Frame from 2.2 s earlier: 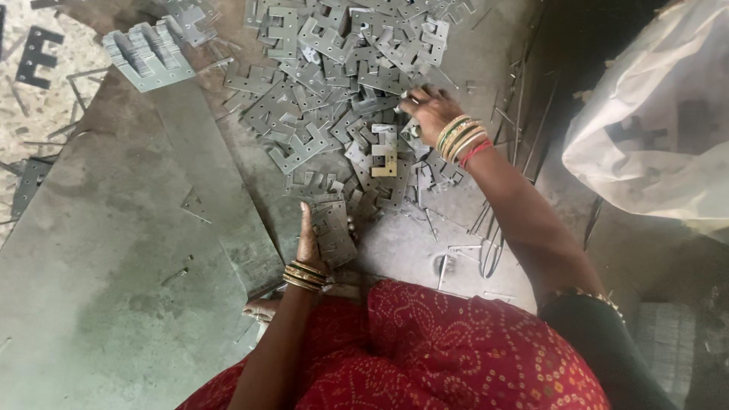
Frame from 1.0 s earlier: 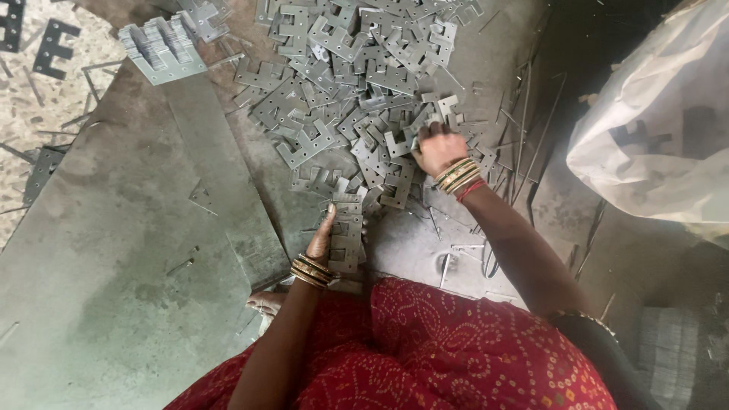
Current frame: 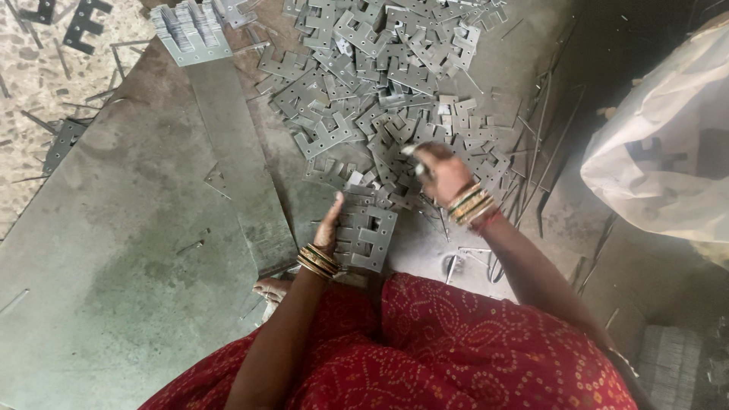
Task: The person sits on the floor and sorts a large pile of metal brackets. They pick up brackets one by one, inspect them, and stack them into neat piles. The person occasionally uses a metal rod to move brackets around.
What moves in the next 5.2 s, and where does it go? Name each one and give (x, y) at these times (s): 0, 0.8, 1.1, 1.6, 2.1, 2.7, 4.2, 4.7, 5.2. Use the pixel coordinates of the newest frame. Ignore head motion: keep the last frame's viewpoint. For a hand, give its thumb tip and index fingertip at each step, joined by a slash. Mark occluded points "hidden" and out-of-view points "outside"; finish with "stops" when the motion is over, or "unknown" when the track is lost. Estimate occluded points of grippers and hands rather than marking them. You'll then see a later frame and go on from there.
stack of notched metal brackets: (364, 231) (355, 222) (358, 216) (350, 209) (353, 215) (359, 217) stops
left hand: (336, 192)/(363, 201) (338, 194)/(361, 203) (341, 189)/(361, 193) (324, 178)/(357, 185) (326, 185)/(352, 188) (350, 195)/(365, 197) (336, 189)/(367, 202) (342, 197)/(368, 196) (349, 196)/(367, 198)
right hand: (415, 167)/(407, 144) (419, 190)/(442, 158) (427, 189)/(432, 169) (402, 223)/(398, 222) (463, 168)/(465, 143) (462, 185)/(448, 162) (463, 175)/(487, 151) (457, 169)/(455, 151) (457, 178)/(459, 175)

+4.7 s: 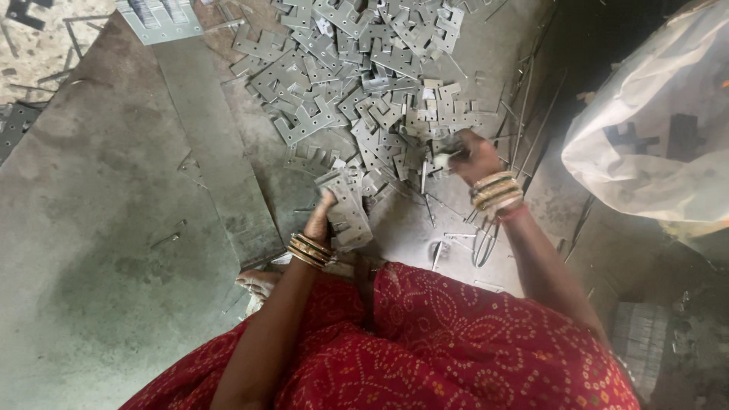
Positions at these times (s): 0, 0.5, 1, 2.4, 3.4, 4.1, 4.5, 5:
stack of notched metal brackets: (346, 211) (348, 211) (345, 211) (349, 214) (347, 212) (336, 221) (344, 217) (344, 218)
left hand: (327, 191)/(354, 190) (335, 190)/(353, 191) (345, 192)/(359, 201) (348, 199)/(355, 196) (337, 186)/(356, 190) (335, 200)/(350, 202) (337, 199)/(352, 198) (343, 199)/(357, 203)
right hand: (446, 161)/(443, 142) (445, 170)/(447, 167) (447, 177)/(462, 152) (424, 161)/(415, 145) (430, 177)/(428, 166) (460, 149)/(458, 120) (430, 179)/(415, 171) (448, 172)/(453, 159)

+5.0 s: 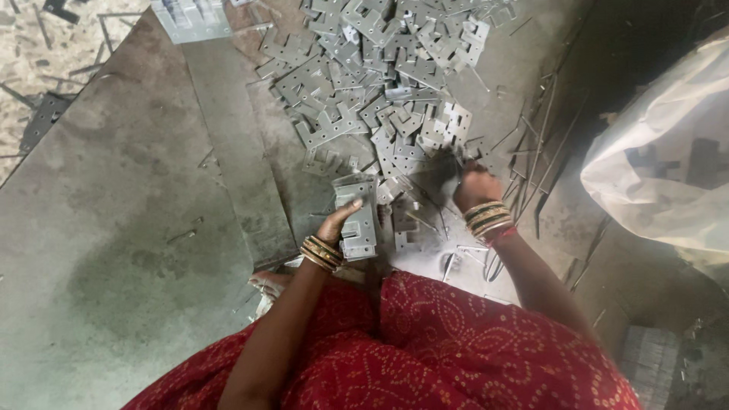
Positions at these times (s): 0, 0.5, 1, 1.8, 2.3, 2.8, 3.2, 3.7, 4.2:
stack of notched metal brackets: (358, 221) (358, 208) (335, 190) (294, 168) (272, 182) (282, 173) (281, 186) (288, 185) (287, 189)
left hand: (358, 202)/(371, 207) (345, 185)/(367, 189) (327, 170)/(344, 171) (286, 193)/(283, 169) (218, 149)/(244, 159) (256, 152)/(241, 134) (215, 164)/(261, 154) (211, 166)/(242, 146) (216, 168)/(253, 147)
right hand: (464, 181)/(469, 168) (434, 196)/(409, 192) (416, 178)/(412, 176) (306, 182)/(295, 137) (297, 187)/(286, 140) (300, 191)/(292, 143) (307, 196)/(298, 145) (310, 194)/(299, 148) (315, 189)/(295, 138)

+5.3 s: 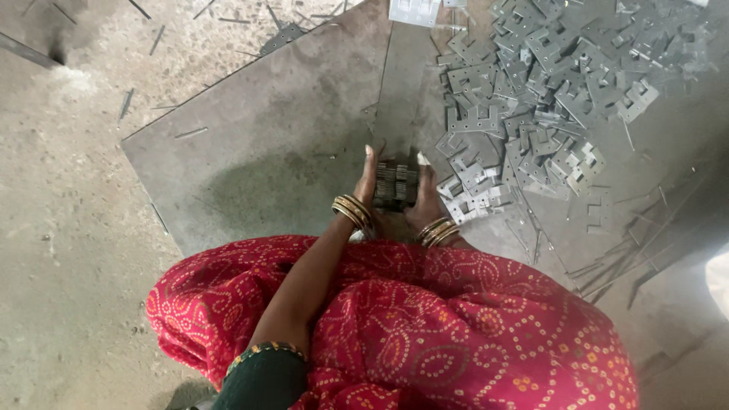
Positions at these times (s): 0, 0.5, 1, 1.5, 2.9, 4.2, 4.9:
stack of notched metal brackets: (395, 184) (403, 185) (406, 188) (408, 188) (396, 185) (408, 183) (402, 114)
left hand: (365, 141)/(398, 150) (395, 172)/(389, 154) (395, 179)/(396, 171) (398, 179)/(401, 178) (405, 163)/(409, 138) (387, 184)/(400, 152) (373, 131)/(395, 94)
right hand: (401, 198)/(421, 161) (404, 205)/(427, 164) (412, 202)/(427, 164) (407, 207)/(423, 163) (390, 206)/(404, 166) (427, 211)/(447, 169) (486, 216)/(510, 187)

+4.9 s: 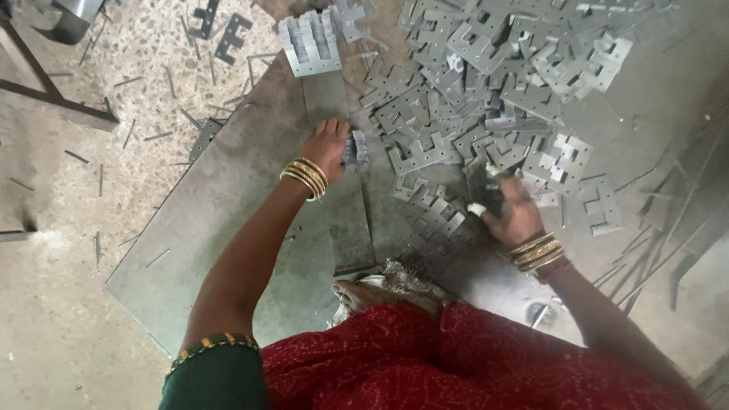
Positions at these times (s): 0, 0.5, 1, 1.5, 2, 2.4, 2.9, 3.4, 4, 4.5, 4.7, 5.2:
stack of notched metal brackets: (354, 148) (322, 61) (327, 80) stops
stack of notched metal brackets: hidden hidden hidden hidden hidden (454, 181) (447, 197) (435, 213) (439, 230) (448, 226) (443, 229) (441, 227)
E-shaped metal bracket: (420, 155) (420, 155) (420, 155) (439, 149) (440, 192) hidden hidden hidden hidden hidden hidden hidden
E-shaped metal bracket: (599, 204) (599, 204) (599, 204) (578, 198) (572, 189) (522, 190) hidden hidden hidden hidden hidden hidden
left hand: (338, 167)/(346, 123) (300, 81)/(306, 15) (396, 179)/(389, 157) (426, 160)/(424, 139) (431, 161)/(431, 153) (431, 151)/(474, 163) (436, 191)/(453, 189) (422, 188)/(448, 197) (439, 198)/(453, 208) (425, 186)/(454, 198) (410, 193)/(456, 199) (441, 205)/(447, 208)
right hand: (485, 213)/(498, 176) (514, 214)/(525, 181) (607, 163)/(621, 141) (559, 169)/(575, 146) (576, 156)/(600, 141) (509, 177)/(513, 145) (529, 187)/(557, 166) (520, 177)/(515, 159) (568, 191)/(535, 181) (481, 219)/(485, 206) (450, 241)/(455, 225) (505, 199)/(496, 180)

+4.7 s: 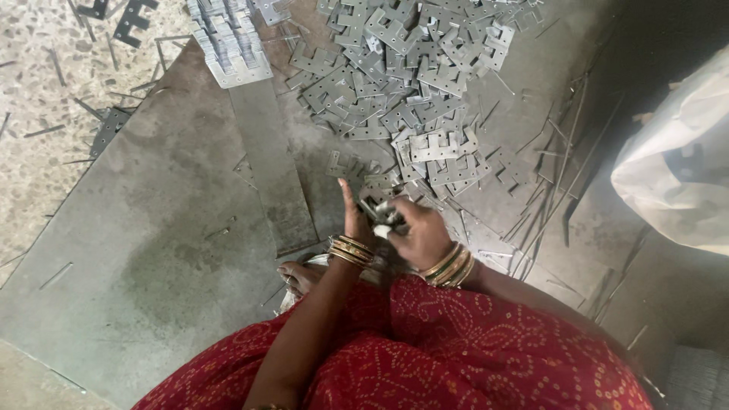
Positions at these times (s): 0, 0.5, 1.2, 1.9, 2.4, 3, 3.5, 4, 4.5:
left hand: (339, 181)/(383, 185) (370, 190)/(376, 195) (345, 177)/(382, 189) (365, 188)/(370, 198) (368, 187)/(378, 192) (346, 181)/(387, 196) (350, 181)/(389, 195) (346, 185)/(391, 197) (352, 185)/(389, 197)
right hand: (380, 220)/(383, 205) (426, 178)/(416, 161) (410, 193)/(404, 177) (441, 141)/(415, 122) (453, 179)/(450, 155) (463, 194)/(446, 164) (442, 187)/(423, 177) (467, 167)/(447, 132) (459, 159)/(457, 131)

